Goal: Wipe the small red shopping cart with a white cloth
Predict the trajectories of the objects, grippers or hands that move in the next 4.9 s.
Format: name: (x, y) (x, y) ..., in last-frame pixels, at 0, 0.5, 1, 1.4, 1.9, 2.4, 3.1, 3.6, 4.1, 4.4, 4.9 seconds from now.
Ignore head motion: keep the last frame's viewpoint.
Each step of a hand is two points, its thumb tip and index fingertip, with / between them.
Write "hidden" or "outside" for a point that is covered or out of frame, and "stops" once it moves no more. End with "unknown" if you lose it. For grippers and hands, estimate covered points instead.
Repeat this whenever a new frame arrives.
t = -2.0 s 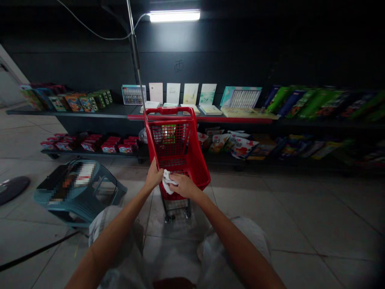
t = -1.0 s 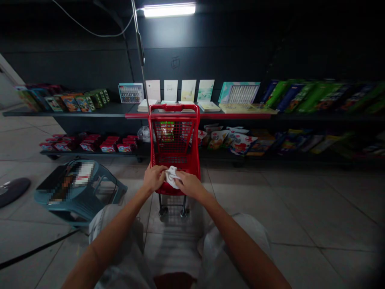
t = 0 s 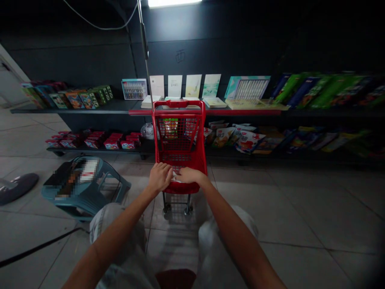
small red shopping cart: (179, 151) (179, 150) (179, 149) (178, 150) (177, 150) (177, 150) (173, 150) (170, 149) stops
white cloth: (175, 175) (175, 175) (174, 174) (177, 177) (176, 173) (176, 177) (169, 182) (173, 183) (184, 184) (173, 182) (175, 176)
left hand: (172, 169)/(173, 172) (169, 169)/(170, 171) (169, 169)/(170, 172) (168, 170)/(169, 173) (166, 169)/(167, 172) (165, 169)/(166, 172) (168, 172)/(164, 179) (165, 176)/(163, 180) (165, 176)/(163, 182) (164, 172)/(162, 179) (167, 174)/(164, 180)
right hand: (174, 178)/(177, 179) (178, 179)/(178, 181) (175, 178)/(174, 177) (183, 182)/(183, 183) (179, 176)/(175, 176) (180, 182)/(174, 178) (166, 192)/(159, 189) (179, 191)/(172, 187) (179, 188)/(182, 183) (162, 184)/(166, 180) (174, 181)/(173, 177)

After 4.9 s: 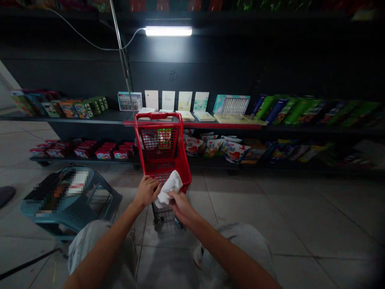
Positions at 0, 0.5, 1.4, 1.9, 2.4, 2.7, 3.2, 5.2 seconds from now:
small red shopping cart: (163, 160) (164, 160) (166, 170) (166, 173) (167, 175) (167, 176) (173, 180) (181, 179)
white cloth: (170, 187) (168, 184) (152, 196) (142, 203) (144, 176) (148, 156) (163, 140) (167, 155)
left hand: (161, 184)/(158, 191) (160, 184)/(158, 190) (147, 162)/(140, 148) (146, 161)/(140, 148) unknown

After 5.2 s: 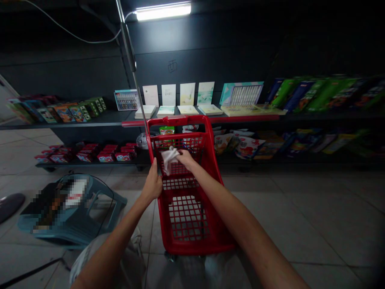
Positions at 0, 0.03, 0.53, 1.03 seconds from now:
white cloth: (170, 157) (170, 153) (186, 147) (169, 163)
right hand: (175, 156)/(175, 153) (176, 152)/(176, 149) (186, 153)/(186, 145) (172, 159)/(173, 155)

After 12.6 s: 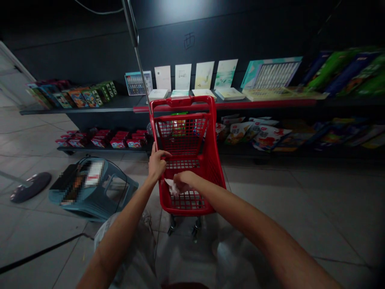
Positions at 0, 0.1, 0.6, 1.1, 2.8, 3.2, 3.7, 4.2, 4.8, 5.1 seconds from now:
white cloth: hidden (182, 188) (199, 154) (200, 145) (211, 194) (201, 145) (204, 147) (209, 169) (214, 170) (210, 188)
left hand: (162, 162)/(171, 157) (162, 162)/(171, 157) (166, 168)/(177, 162) (186, 177)/(181, 183) (179, 171)/(171, 180) (179, 171)/(169, 180) (177, 169)/(167, 178) (174, 163)/(169, 172) (205, 213)/(190, 212) (191, 203)/(178, 204)

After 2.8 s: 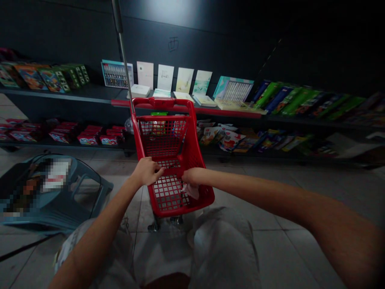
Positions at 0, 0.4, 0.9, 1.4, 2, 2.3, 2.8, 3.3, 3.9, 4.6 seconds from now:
small red shopping cart: (170, 161) (172, 162) (170, 162) (171, 161) (174, 161) (174, 160) (177, 157) (182, 156) (180, 154) (178, 152)
white cloth: (191, 189) (183, 144) (186, 147) (191, 166) (194, 167) (192, 184) (172, 187) (177, 189) (171, 170) (181, 156)
left hand: (164, 169)/(155, 178) (164, 169)/(154, 178) (162, 166)/(151, 176) (160, 160)/(153, 170) (188, 206)/(173, 208) (175, 198)/(162, 201) (160, 182)/(154, 189) (157, 182)/(149, 190) (159, 189)/(162, 183) (152, 186)/(143, 191)
right hand: (190, 187)/(187, 185) (187, 141)/(186, 141) (193, 148)/(189, 145) (197, 167)/(193, 163) (201, 170)/(197, 166) (197, 186)/(195, 183) (175, 203)/(169, 194) (185, 199)/(178, 192) (177, 171)/(173, 168) (193, 161)/(189, 156)

